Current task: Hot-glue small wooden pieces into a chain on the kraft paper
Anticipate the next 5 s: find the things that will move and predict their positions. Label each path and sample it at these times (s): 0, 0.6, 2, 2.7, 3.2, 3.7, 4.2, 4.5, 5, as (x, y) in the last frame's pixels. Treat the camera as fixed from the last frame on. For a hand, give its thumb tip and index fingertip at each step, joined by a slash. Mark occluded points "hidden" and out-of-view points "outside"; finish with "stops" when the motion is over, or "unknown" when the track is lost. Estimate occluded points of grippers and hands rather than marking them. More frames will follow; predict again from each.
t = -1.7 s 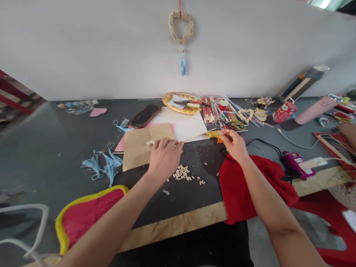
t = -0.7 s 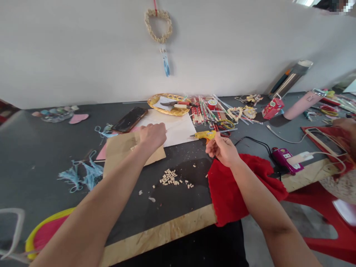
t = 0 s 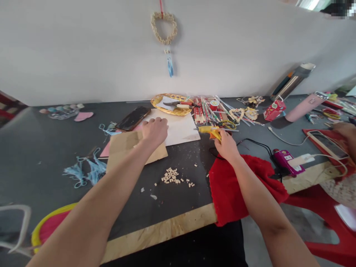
yellow hot glue gun: (211, 132) (203, 136) stops
small glued wooden cluster: (135, 147) (135, 147) (135, 147) (135, 147) (138, 146) (144, 136) (143, 138) (140, 138) (140, 138)
left hand: (166, 126)/(166, 125) (147, 150)/(152, 139) (140, 160)/(147, 151) (136, 159)/(138, 149) (141, 163)/(146, 161) (153, 165)/(151, 157) (143, 164)/(150, 156) (141, 163)/(150, 156) (140, 163)/(149, 159)
right hand: (217, 140)/(217, 130) (208, 142)/(207, 133) (190, 152)/(191, 155) (184, 157)/(179, 154) (139, 148)/(141, 147) (148, 136)/(145, 136) (147, 140)/(144, 137) (147, 138)/(146, 137) (152, 138)/(150, 138)

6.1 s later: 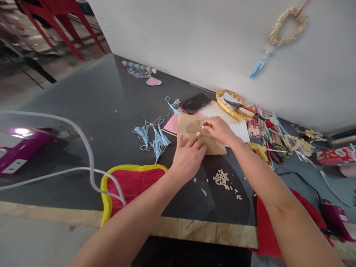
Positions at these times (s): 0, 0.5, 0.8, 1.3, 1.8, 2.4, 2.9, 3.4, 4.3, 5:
small glued wooden cluster: (199, 134) (199, 134) (199, 134) (199, 134) (199, 134) (199, 134) (199, 134) (199, 133) (201, 121) (202, 122)
right hand: (204, 127)/(202, 127) (204, 128)/(201, 128) (205, 128)/(201, 127) (212, 129)/(209, 126) (208, 125)/(206, 125) (206, 126)/(203, 126) (209, 127)/(204, 125) (200, 134)/(197, 131) (202, 122)/(201, 121) (199, 126)/(199, 125)

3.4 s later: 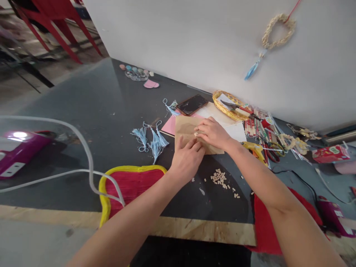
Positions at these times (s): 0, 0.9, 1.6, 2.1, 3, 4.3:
small glued wooden cluster: (196, 133) (198, 122) (199, 123) (200, 128) hidden (200, 124)
right hand: (198, 135)/(194, 132) (199, 123)/(198, 122) (197, 127)/(196, 126) (205, 120)/(203, 122) (197, 127)/(197, 127) (200, 127)/(197, 128)

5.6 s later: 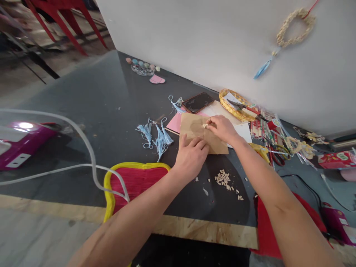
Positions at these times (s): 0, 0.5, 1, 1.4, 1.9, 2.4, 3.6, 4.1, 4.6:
left hand: (204, 151)/(209, 149) (204, 150)/(209, 150) (204, 151)/(209, 150) (204, 150)/(209, 149) (203, 150)/(208, 149) (203, 150)/(209, 148) (207, 143)/(208, 140) (220, 168)/(219, 169) (232, 171)/(229, 173)
right hand: (207, 126)/(207, 126) (209, 128)/(207, 125) (208, 126)/(207, 125) (215, 124)/(212, 123) (213, 126)/(212, 126) (210, 126)/(209, 125) (251, 171)/(247, 164) (247, 180)/(242, 178) (250, 178)/(249, 170)

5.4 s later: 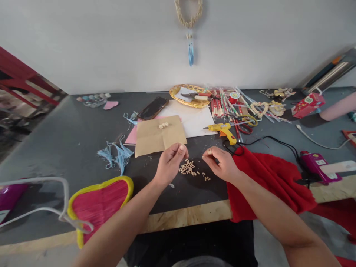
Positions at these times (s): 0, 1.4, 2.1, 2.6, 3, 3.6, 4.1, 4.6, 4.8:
yellow hot glue gun: (224, 131) (224, 131) (224, 131) (224, 131) (224, 131) (224, 131) (223, 129) (228, 127) (215, 137)
tiny wooden piece: hidden hidden hidden (192, 154) (192, 156) (187, 159) (186, 151) (180, 145) (175, 142)
left hand: (185, 146)/(186, 158) (132, 185)/(135, 169) (158, 171)/(163, 160) (190, 157)/(194, 154) (192, 160)/(194, 153) (188, 155)/(188, 159) (185, 150)/(187, 150) (181, 147)/(181, 144) (176, 143)/(176, 141)
right hand: (205, 158)/(204, 160) (204, 161)/(206, 164) (202, 159)/(203, 161) (194, 157)/(193, 158) (195, 159)/(193, 160) (213, 143)/(209, 134) (228, 135)/(229, 130) (223, 138)/(221, 133) (216, 144)/(209, 148)

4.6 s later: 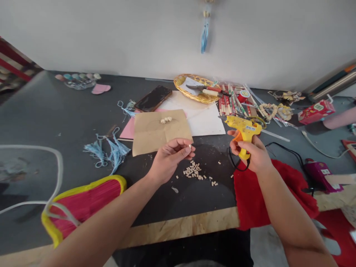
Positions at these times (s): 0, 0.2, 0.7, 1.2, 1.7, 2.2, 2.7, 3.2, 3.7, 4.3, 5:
yellow hot glue gun: (244, 130) (231, 140) (222, 149) (220, 149) (219, 150) (219, 150) (235, 134) (237, 131) (227, 130) stops
tiny wooden piece: (190, 146) (184, 142) (187, 145) (187, 146) (187, 146) (186, 145) (187, 145) (187, 145) (191, 148) (200, 160) (203, 163)
left hand: (192, 148)/(191, 145) (187, 144)/(185, 141) (188, 147)/(186, 145) (189, 148)/(187, 146) (189, 148)/(187, 145) (188, 147)/(186, 144) (189, 146)/(187, 144) (189, 146)/(187, 144) (192, 151)/(190, 148) (199, 161)/(202, 162) (201, 164)/(204, 165)
right hand: (237, 142)/(234, 135) (232, 148)/(221, 151) (226, 158)/(215, 164) (223, 158)/(218, 168) (224, 159)/(218, 168) (224, 158)/(217, 168) (234, 138)/(234, 140) (235, 136)/(234, 136) (236, 136)/(236, 134) (212, 159)/(211, 160) (204, 164)/(206, 166)

